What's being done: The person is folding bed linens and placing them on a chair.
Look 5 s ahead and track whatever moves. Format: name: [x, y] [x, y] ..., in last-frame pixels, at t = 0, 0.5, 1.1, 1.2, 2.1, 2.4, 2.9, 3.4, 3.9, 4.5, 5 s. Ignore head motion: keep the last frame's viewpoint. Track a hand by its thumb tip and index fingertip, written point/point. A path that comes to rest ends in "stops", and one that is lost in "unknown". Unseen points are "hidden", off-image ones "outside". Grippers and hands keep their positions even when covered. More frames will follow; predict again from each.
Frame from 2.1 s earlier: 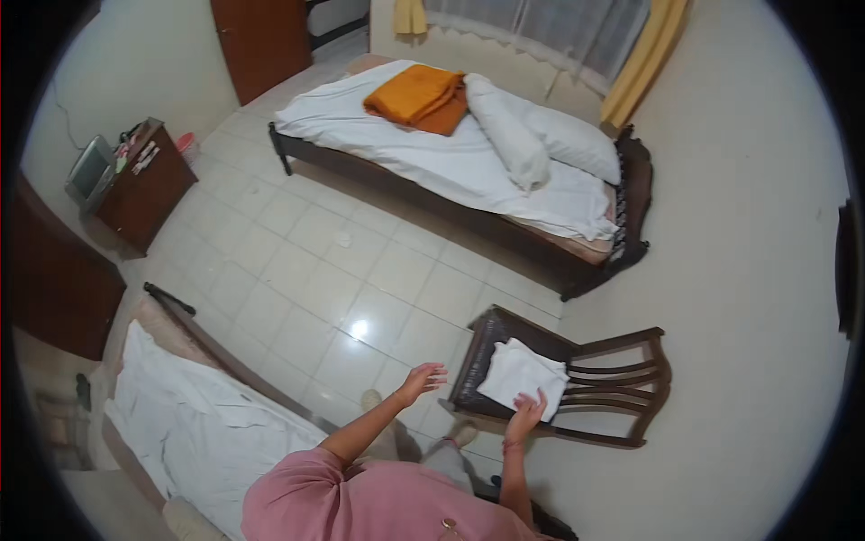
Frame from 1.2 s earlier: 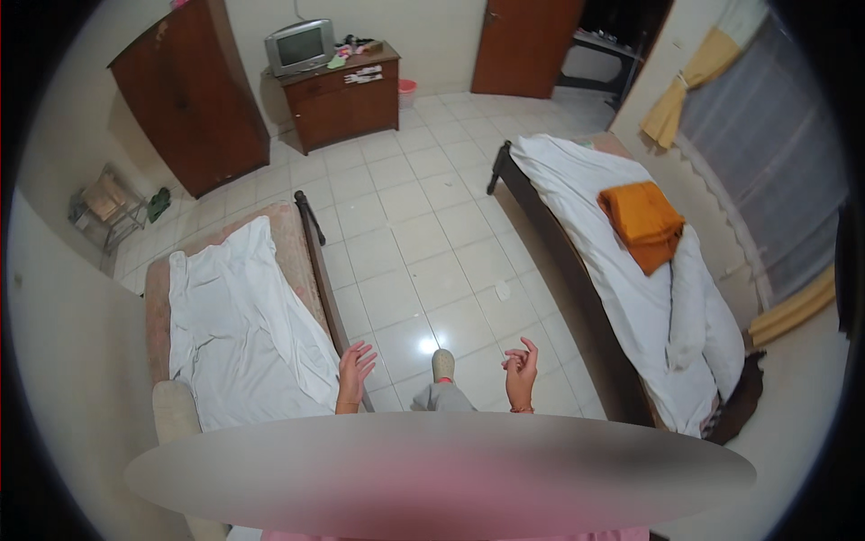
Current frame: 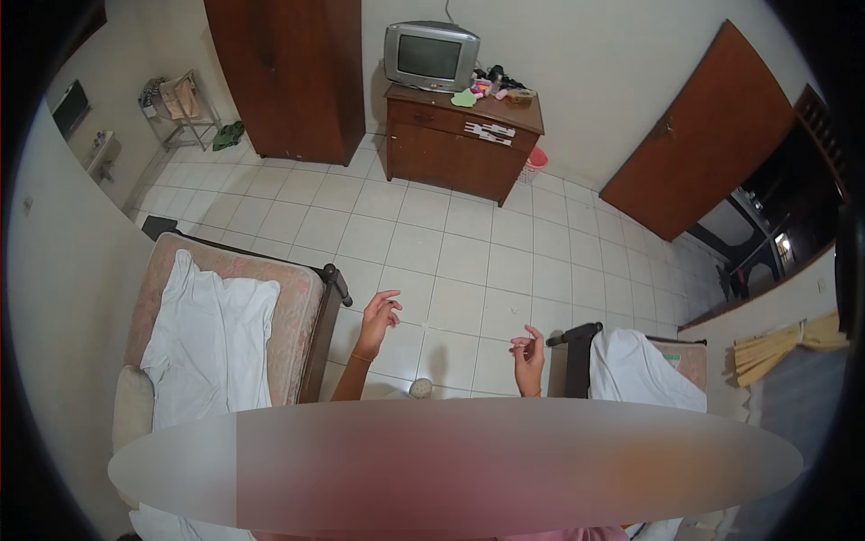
left hand: [387, 302]/[396, 293] [383, 237]/[387, 229] [293, 206]/[294, 202] [278, 210]/[278, 206] [193, 220]/[191, 222] [183, 213]/[179, 218] [146, 242]/[144, 245] [159, 247]/[159, 256] [161, 239]/[163, 245] [157, 229]/[158, 234] [157, 220]/[160, 224]
right hand: [519, 344]/[528, 328] [478, 234]/[477, 219] [363, 155]/[356, 151] [346, 154]/[338, 151] [222, 157]/[218, 161] [187, 163]/[184, 167] [152, 192]/[151, 197] [124, 236]/[125, 242] [119, 281]/[121, 284] [130, 279]/[133, 281] [123, 276]/[127, 279]

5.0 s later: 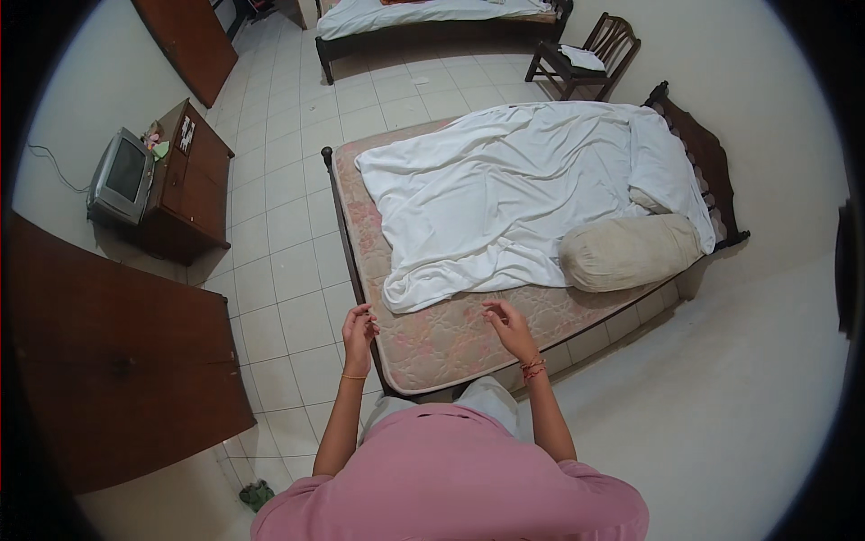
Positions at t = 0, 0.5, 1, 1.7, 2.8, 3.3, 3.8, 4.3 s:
left hand: [367, 315]/[369, 307] [419, 300]/[417, 291] [464, 281]/[466, 273] [536, 285]/[533, 279] [620, 227]/[619, 223] [635, 248]/[632, 246] [623, 268]/[610, 286] [630, 253]/[618, 256]
right hand: [491, 314]/[486, 306] [540, 297]/[534, 292] [567, 297]/[563, 288] [628, 267]/[623, 262] [683, 237]/[681, 232] [675, 216]/[671, 212] [672, 242]/[672, 225] [673, 241]/[671, 244]

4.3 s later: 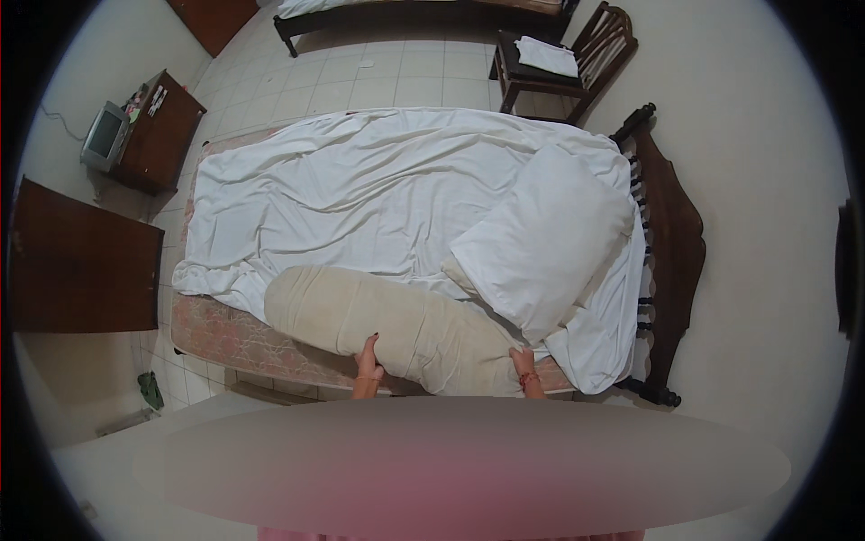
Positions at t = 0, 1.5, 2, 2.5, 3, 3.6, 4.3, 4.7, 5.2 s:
beige bolster: [395, 329] [320, 244] stops
cream pillow: [543, 243] [542, 241] [551, 270] [473, 364] [449, 347] [450, 347] [408, 347] [409, 350] [457, 324]
white pillowcase: [543, 241] [543, 239] [555, 263] [498, 315] [435, 306] [440, 292] [396, 297] [386, 310] [432, 371]
left hand: [377, 337]/[372, 331] [497, 280]/[505, 285] [530, 289]/[527, 286] [452, 286]/[458, 286] [482, 372]/[480, 343] [436, 346]/[450, 336] [392, 337]/[393, 317] [354, 343]/[348, 311] [358, 334]/[369, 326]
right hand: [509, 351]/[510, 353] [508, 325]/[503, 326] [521, 325]/[543, 321] [535, 366]/[549, 365] [495, 326]/[520, 296] [540, 343]/[538, 324] [504, 346]/[543, 318] [438, 335]/[421, 307] [456, 348]/[429, 324]

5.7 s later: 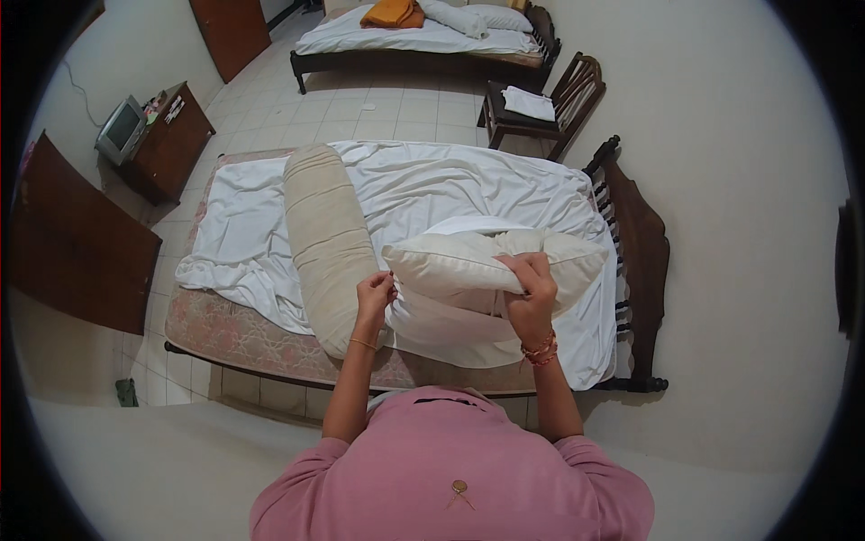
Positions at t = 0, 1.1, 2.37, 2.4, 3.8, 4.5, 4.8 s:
cream pillow: [489, 277] [462, 294] [445, 303] [442, 302] [436, 297] [500, 290] [514, 280]
white pillowcase: [449, 331] [428, 267] [446, 357] [443, 357] [422, 354] [448, 341] [449, 328]
left hand: [389, 275]/[392, 274] [458, 308]/[458, 259] [418, 284]/[431, 266] [418, 284]/[431, 267] [346, 281]/[338, 273] [428, 295]/[425, 296] [417, 291]/[416, 293]
right hand: [509, 284]/[502, 258] [469, 299]/[460, 273] [512, 317]/[511, 319] [511, 318]/[510, 320] [417, 328]/[443, 263] [480, 278]/[496, 254] [530, 266]/[546, 247]

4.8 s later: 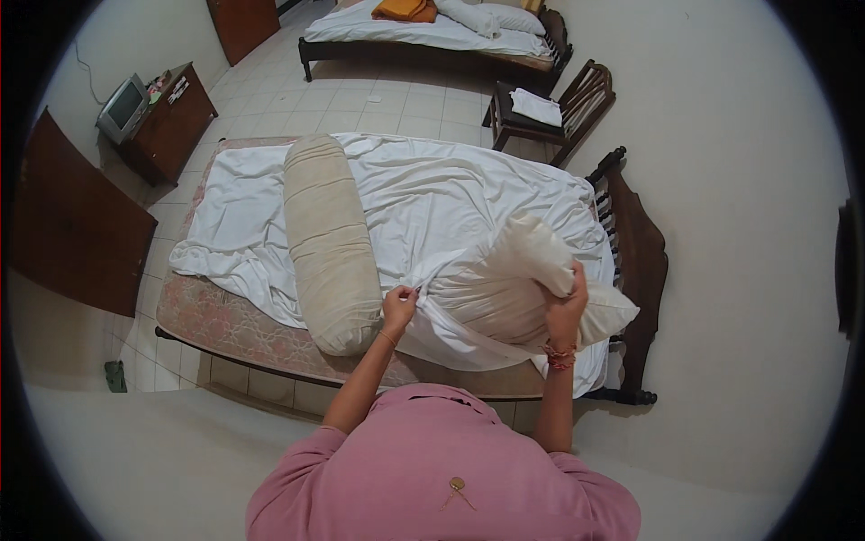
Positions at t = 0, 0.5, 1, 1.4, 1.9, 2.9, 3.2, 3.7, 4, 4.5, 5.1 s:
cream pillow: [518, 291] [516, 312] [518, 325] [513, 324] [500, 318] [466, 323] [473, 317] [482, 321] [505, 315] [524, 326] [532, 312]
white pillowcase: [446, 331] [427, 346] [419, 333] [413, 317] [400, 316] [405, 268] [403, 267] [413, 274] [427, 279] [422, 292] [439, 267]
left hand: [416, 292]/[416, 294] [450, 291]/[452, 288] [435, 288]/[444, 283] [455, 274]/[458, 266] [466, 253]/[476, 242] [414, 277]/[416, 272] [410, 278]/[412, 273] [444, 279]/[431, 254] [441, 254]/[436, 242] [434, 248]/[422, 231] [448, 265]/[435, 256]
right hand: [535, 279]/[552, 261] [548, 306]/[561, 286] [587, 314]/[587, 313] [601, 350]/[583, 351] [570, 346]/[555, 348] [477, 333]/[503, 291] [445, 320]/[478, 274] [470, 314]/[466, 298] [531, 320]/[527, 303] [566, 329]/[569, 310] [599, 312]/[614, 300]

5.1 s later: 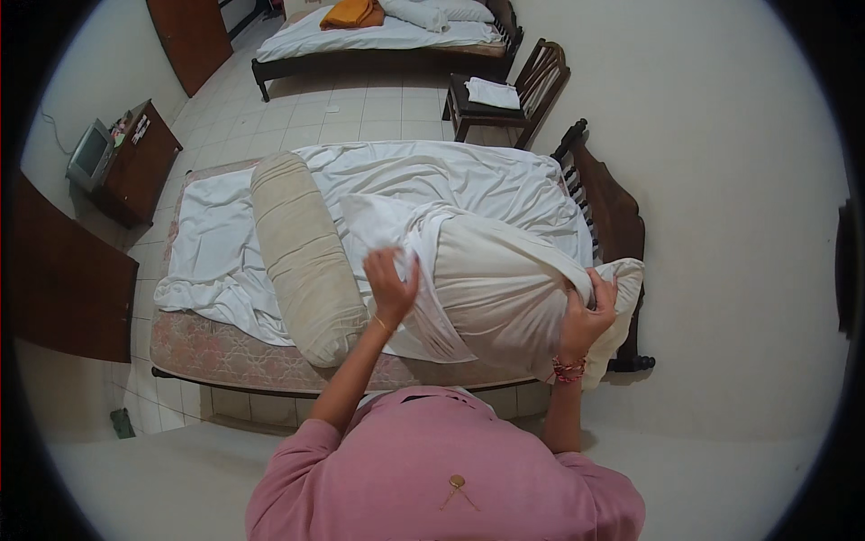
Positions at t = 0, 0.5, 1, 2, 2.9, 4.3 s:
cream pillow: [503, 295] [518, 285] [506, 290] [445, 325] [452, 327] [477, 346]
white pillowcase: [403, 264] [423, 239] [429, 197] [357, 285] [368, 266] [390, 292]
left hand: [414, 261]/[400, 254] [470, 329]/[442, 308] [390, 288]/[388, 286] [421, 302]/[396, 276] [367, 281]/[358, 265] [402, 302]/[395, 284]
right hand: [572, 284]/[586, 270] [569, 276]/[584, 266] [598, 274]/[607, 270] [428, 327]/[424, 298] [476, 303]/[474, 298] [414, 338]/[444, 295]

